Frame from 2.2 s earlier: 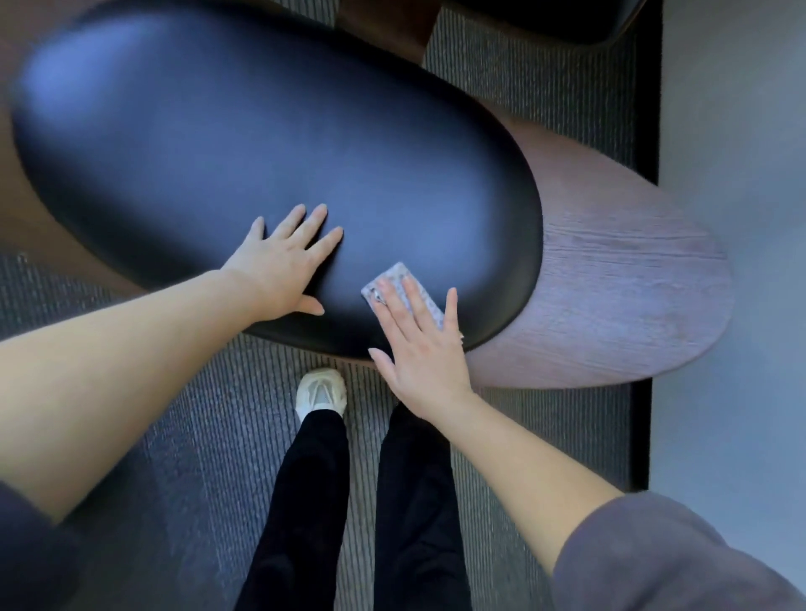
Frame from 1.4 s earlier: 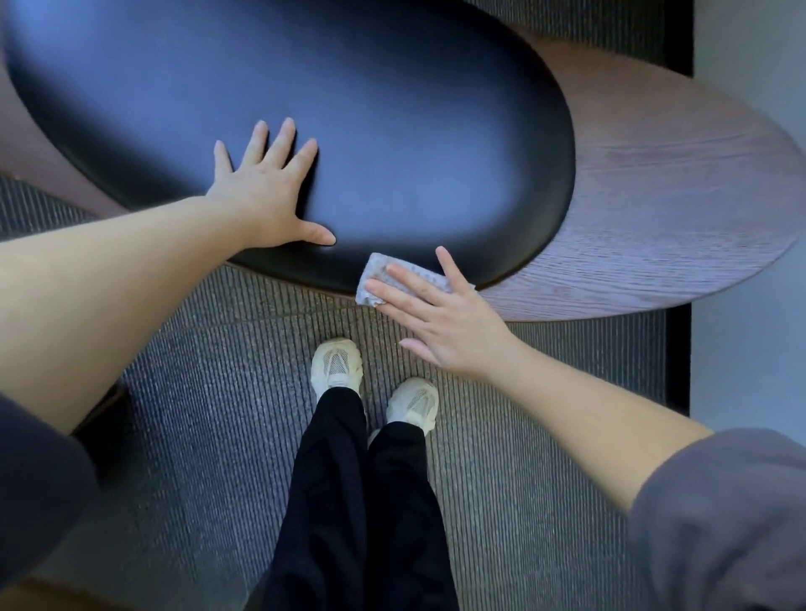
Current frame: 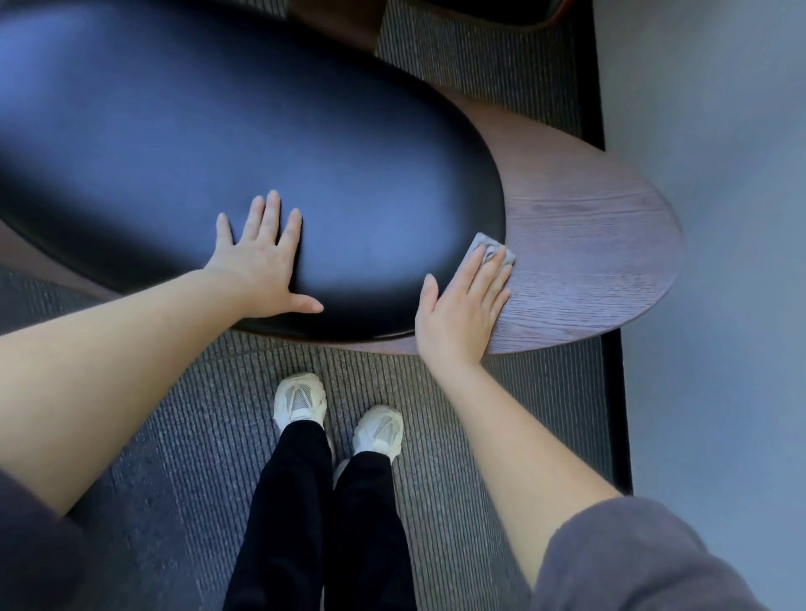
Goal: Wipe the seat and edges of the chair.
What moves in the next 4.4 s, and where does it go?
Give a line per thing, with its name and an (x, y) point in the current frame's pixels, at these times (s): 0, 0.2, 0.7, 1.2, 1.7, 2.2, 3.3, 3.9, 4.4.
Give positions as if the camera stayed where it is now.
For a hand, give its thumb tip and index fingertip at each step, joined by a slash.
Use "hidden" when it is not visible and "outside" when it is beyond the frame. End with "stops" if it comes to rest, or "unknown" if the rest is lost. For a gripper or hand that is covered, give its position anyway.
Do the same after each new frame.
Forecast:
small grey patterned cloth: (484, 267) (495, 237) (488, 156) (421, 76) (439, 96) (467, 171) (427, 297) (410, 304) (503, 251)
left hand: (326, 302)/(293, 205) (325, 293)/(304, 198) (362, 235)/(334, 137) (366, 233)/(329, 121) (364, 234)/(329, 121) (357, 240)/(325, 142) (259, 295)/(256, 205) (260, 295)/(258, 206) (300, 298)/(301, 218)
right hand: (434, 280)/(488, 251) (443, 248)/(499, 223) (449, 175)/(484, 134) (403, 102)/(412, 65) (417, 128)/(425, 83) (432, 211)/(447, 162) (390, 333)/(416, 283) (385, 348)/(395, 294) (492, 296)/(498, 241)

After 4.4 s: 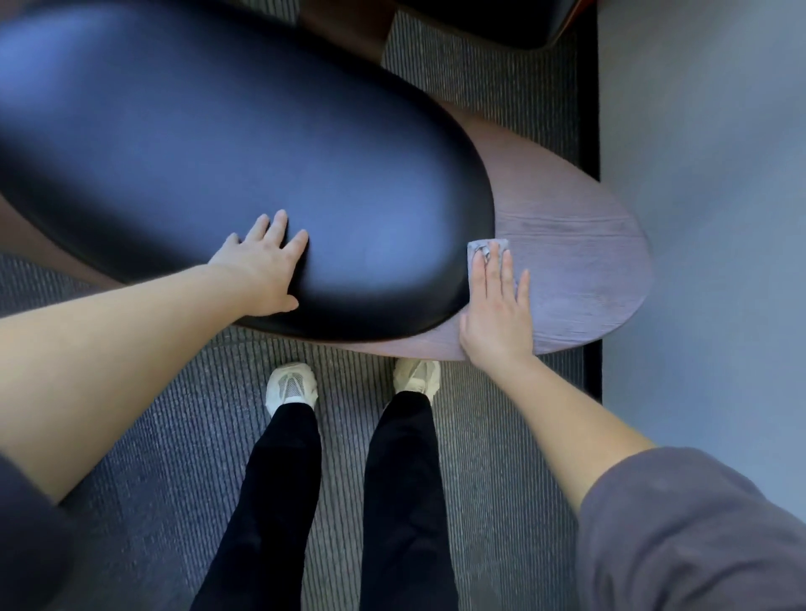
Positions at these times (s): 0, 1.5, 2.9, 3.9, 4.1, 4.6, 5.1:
small grey patterned cloth: (490, 265) (445, 96) (414, 350) (378, 349) (441, 349) (523, 285) (521, 162)
left hand: (297, 299)/(303, 223) (409, 264)/(355, 160) (310, 330)/(305, 260) (264, 320)/(276, 257) (299, 325)/(287, 258) (398, 324)/(379, 261) (477, 245)/(396, 204)
right hand: (478, 306)/(486, 255) (464, 125)/(437, 99) (413, 402)/(393, 364) (377, 396)/(351, 360) (432, 409)/(416, 359) (493, 334)/(485, 281) (508, 194)/(487, 165)

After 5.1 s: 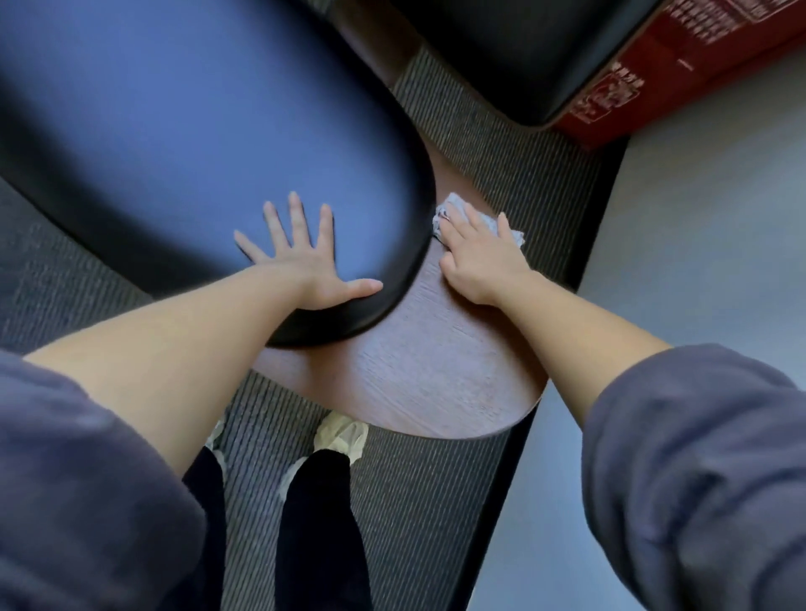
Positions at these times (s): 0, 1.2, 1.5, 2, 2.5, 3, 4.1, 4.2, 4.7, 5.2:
small grey patterned cloth: (474, 224) (485, 238) (489, 248) (474, 214) (480, 237) (486, 266) (500, 330) (478, 313) (477, 344) (471, 372)
left hand: (384, 282)/(325, 206) (388, 282)/(324, 202) (386, 281)/(325, 201) (379, 286)/(324, 205) (362, 313)/(318, 228) (352, 356)/(311, 258) (256, 359)/(303, 276) (251, 358)/(303, 280) (246, 346)/(304, 281) (243, 349)/(296, 281)
right hand: (447, 249)/(442, 214) (473, 267)/(459, 237) (468, 278)/(457, 244) (453, 241)/(446, 212) (453, 271)/(447, 235) (455, 302)/(450, 261) (454, 368)/(456, 319) (433, 350)/(440, 302) (432, 384)/(437, 332) (433, 429)/(427, 364)

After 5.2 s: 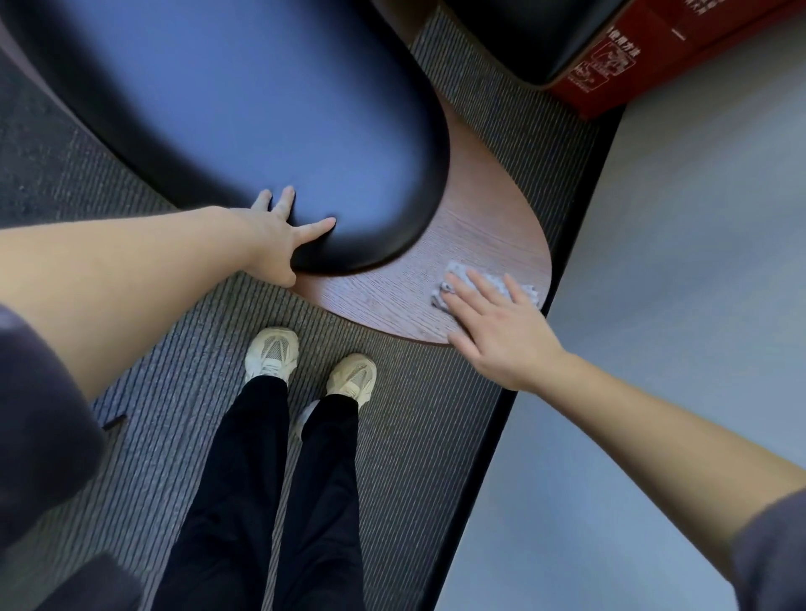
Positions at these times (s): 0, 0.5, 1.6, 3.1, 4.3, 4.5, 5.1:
small grey patterned cloth: (482, 290) (464, 311) (408, 317) (501, 276) (410, 47) (432, 78) (507, 171)
left hand: (287, 272)/(331, 216) (271, 256)/(328, 215) (229, 239)/(271, 192) (346, 255)/(354, 199) (436, 166)/(399, 104) (436, 170)/(399, 106) (431, 189)/(398, 134)
right hand: (451, 332)/(443, 289) (433, 355)/(434, 319) (371, 362)/(380, 317) (457, 310)/(470, 278) (407, 54)/(406, 55) (425, 82)/(428, 81) (489, 177)/(505, 161)

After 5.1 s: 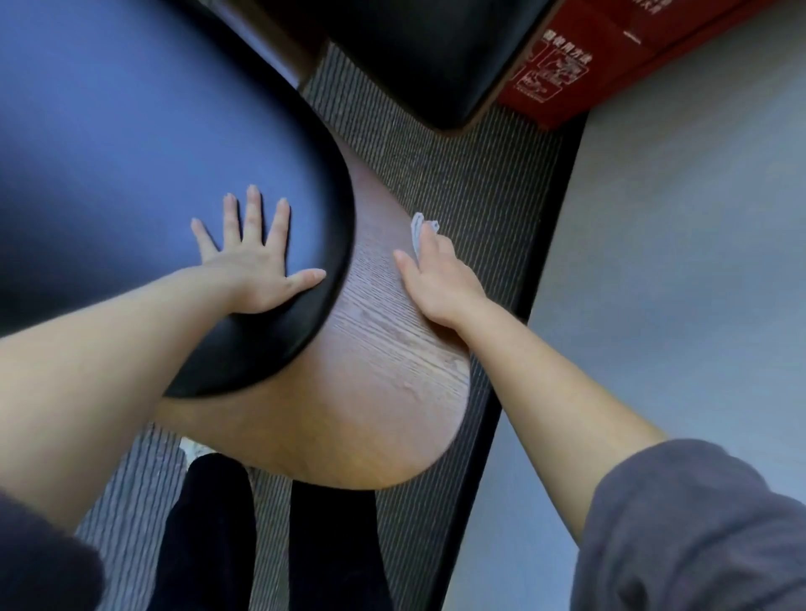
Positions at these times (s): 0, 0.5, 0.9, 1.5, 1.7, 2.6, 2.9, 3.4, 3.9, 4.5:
small grey patterned cloth: (423, 234) (455, 300) (470, 383) (439, 439) (437, 434) (432, 436) (427, 438) (376, 456) (282, 451) (117, 378)
left hand: (326, 270)/(283, 203) (259, 362)/(240, 280) (200, 394)/(197, 305) (251, 452)/(272, 414) (355, 494)/(354, 508) (414, 461)/(436, 485) (404, 458)/(422, 473) (339, 466)/(352, 491) (248, 440)/(255, 468) (80, 364)/(99, 370)
right hand: (397, 249)/(423, 219) (416, 320)/(464, 281) (427, 386)/(489, 371) (468, 417)/(453, 415) (470, 433)/(469, 400) (458, 426)/(467, 424) (453, 429)/(468, 427) (386, 453)/(418, 440) (293, 451)/(326, 454) (114, 392)/(148, 393)

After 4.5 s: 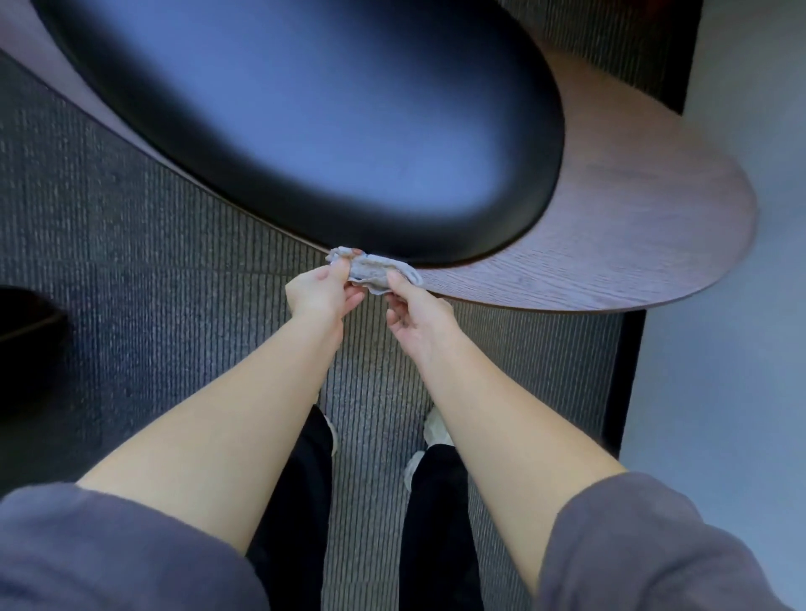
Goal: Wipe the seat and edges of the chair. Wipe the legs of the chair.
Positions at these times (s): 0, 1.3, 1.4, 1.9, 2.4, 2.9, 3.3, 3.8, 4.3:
small grey patterned cloth: (373, 271) (168, 166) (145, 149) outside outside outside outside outside outside
left hand: (346, 259)/(354, 268) (136, 149)/(149, 150) (111, 133)/(120, 130) outside outside outside outside outside outside
right hand: (382, 277)/(391, 287) (179, 189)/(184, 183) (158, 174)/(162, 175) outside outside outside outside outside outside

